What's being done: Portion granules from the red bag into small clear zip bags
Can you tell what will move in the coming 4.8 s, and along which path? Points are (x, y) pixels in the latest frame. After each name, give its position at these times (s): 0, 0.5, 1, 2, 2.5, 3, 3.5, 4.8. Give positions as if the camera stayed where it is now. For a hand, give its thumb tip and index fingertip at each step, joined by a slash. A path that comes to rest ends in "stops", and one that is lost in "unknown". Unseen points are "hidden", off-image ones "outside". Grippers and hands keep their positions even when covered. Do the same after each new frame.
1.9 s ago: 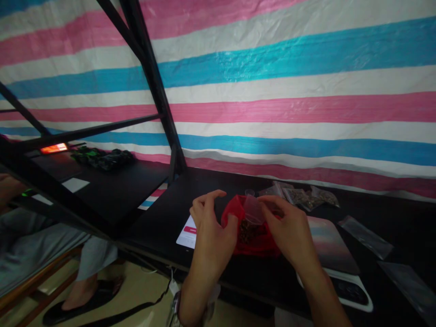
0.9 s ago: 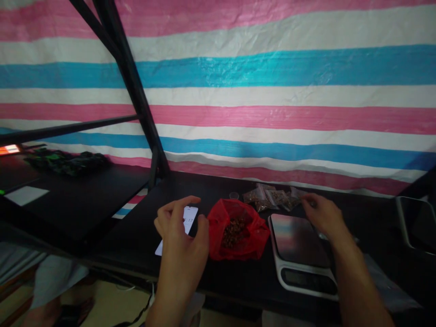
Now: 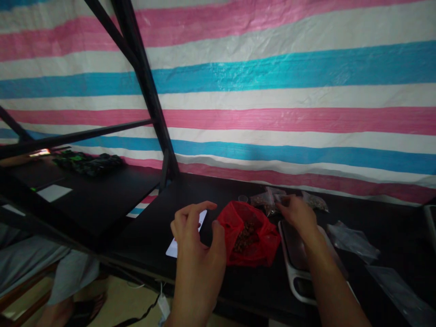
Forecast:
small clear zip bag: (284, 201) (297, 205) (282, 239) (267, 234) (273, 228) (263, 217) (245, 221) (241, 223)
left hand: (213, 221)/(214, 208) (257, 223)/(259, 226) (270, 228)/(263, 241) (257, 231)/(250, 243) (253, 223)/(256, 236) (231, 232)/(229, 220) (212, 224)/(218, 222) (231, 215)/(238, 214)
right hand: (281, 202)/(283, 202) (291, 201)/(289, 208) (265, 236)/(264, 246) (263, 227)/(262, 237) (272, 217)/(266, 212) (267, 212)/(268, 209) (252, 215)/(247, 208) (250, 219)/(244, 213)

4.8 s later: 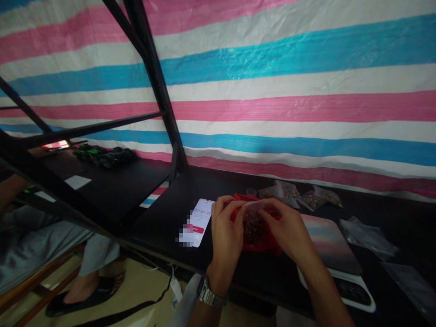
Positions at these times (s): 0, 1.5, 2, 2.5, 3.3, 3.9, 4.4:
small clear zip bag: (253, 212) (370, 221) hidden hidden hidden hidden hidden
small clear zip bag: (327, 197) (327, 197) (329, 191) (331, 191) (289, 231) (284, 224) (261, 205)
left hand: (240, 206)/(247, 205) (228, 208)/(230, 200) (230, 206)/(232, 197) (228, 205)/(229, 195) (286, 217)/(277, 237) (270, 222)/(269, 236) (243, 203)/(245, 212)
right hand: (259, 211)/(253, 205) (371, 218)/(377, 218) (326, 192)/(324, 194) (322, 177)/(329, 182) (274, 227)/(280, 239) (285, 210)/(280, 219) (267, 201)/(267, 196)

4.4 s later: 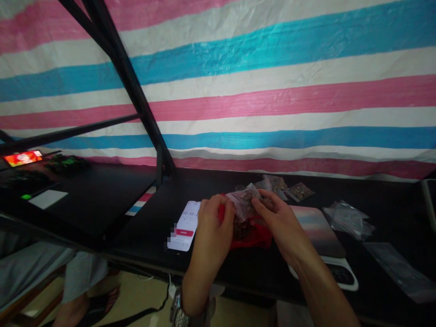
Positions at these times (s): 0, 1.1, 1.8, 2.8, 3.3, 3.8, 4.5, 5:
red plastic bag of granules: (245, 224) (233, 223) (238, 224) (241, 220) stops
small clear zip bag: (244, 203) (238, 204) (240, 203) (334, 210) hidden hidden hidden hidden
small clear zip bag: (299, 192) (299, 192) (299, 192) (299, 192) (294, 192) (295, 190) (255, 209) (260, 208)
left hand: (228, 202)/(231, 211) (217, 210)/(217, 200) (221, 211)/(223, 202) (205, 210)/(208, 202) (211, 207)/(214, 198) (207, 208)/(212, 199) (261, 207)/(258, 219) (254, 214)/(251, 224)
right hand: (251, 197)/(252, 192) (249, 196)/(243, 192) (251, 197)/(244, 190) (340, 205)/(333, 198) (297, 191)/(294, 191) (299, 192)/(296, 191) (255, 220)/(259, 212) (266, 200)/(268, 195)

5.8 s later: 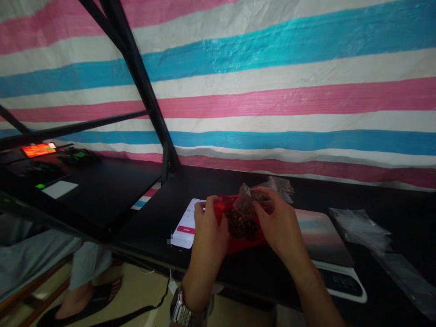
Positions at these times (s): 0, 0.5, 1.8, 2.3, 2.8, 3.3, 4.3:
small clear zip bag: (244, 202) (236, 204) (242, 204) (364, 226) hidden hidden hidden
small clear zip bag: (264, 188) (264, 188) (264, 188) (264, 188) (264, 188) (262, 189) (263, 215)
left hand: (219, 213)/(220, 200) (222, 207)/(222, 194) (229, 200)/(233, 196) (211, 198)/(213, 190) (213, 197)/(213, 190) (210, 199)/(213, 192) (272, 214)/(263, 228)
right hand: (254, 200)/(251, 191) (248, 199)/(245, 190) (252, 204)/(250, 204) (371, 216)/(382, 210) unknown

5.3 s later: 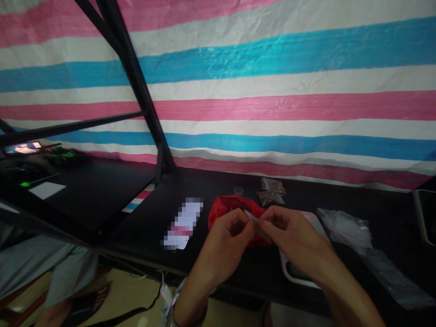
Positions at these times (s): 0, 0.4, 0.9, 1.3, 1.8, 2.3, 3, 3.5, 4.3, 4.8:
small clear zip bag: (253, 221) (242, 214) (242, 201) (234, 204) (232, 205) (232, 210) (232, 205) (231, 202) (349, 226) hidden
left hand: (261, 220)/(253, 234) (243, 219)/(233, 226) (217, 212)/(215, 202) (211, 211)/(214, 195) (213, 205)/(213, 193) (222, 205)/(229, 204) (223, 208)/(227, 204) (223, 208)/(231, 206) (212, 204)/(214, 198) (223, 208)/(228, 205)
right hand: (258, 219)/(261, 228) (256, 202)/(253, 201) (250, 200)/(253, 192) (247, 201)/(243, 194) (247, 202)/(244, 199) (245, 201)/(244, 195) (244, 202)/(238, 201) (244, 204)/(236, 194) (358, 218)/(360, 211) (285, 198)/(284, 198)

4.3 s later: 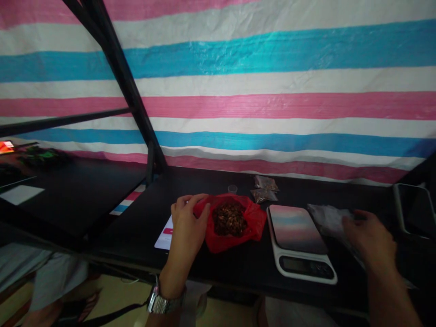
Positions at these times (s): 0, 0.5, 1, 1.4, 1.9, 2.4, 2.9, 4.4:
small clear zip bag: (264, 195) (264, 195) (264, 195) (248, 193) (248, 187) hidden (234, 186) (225, 206)
left hand: (205, 203)/(208, 197) (217, 207)/(222, 204) (218, 213)/(223, 207) (218, 209)/(223, 202) (216, 209)/(221, 201) (248, 220)/(246, 206) (236, 212)/(237, 206) (235, 215)/(245, 214)
right hand: (345, 212)/(346, 206) (278, 195)/(276, 195) unknown

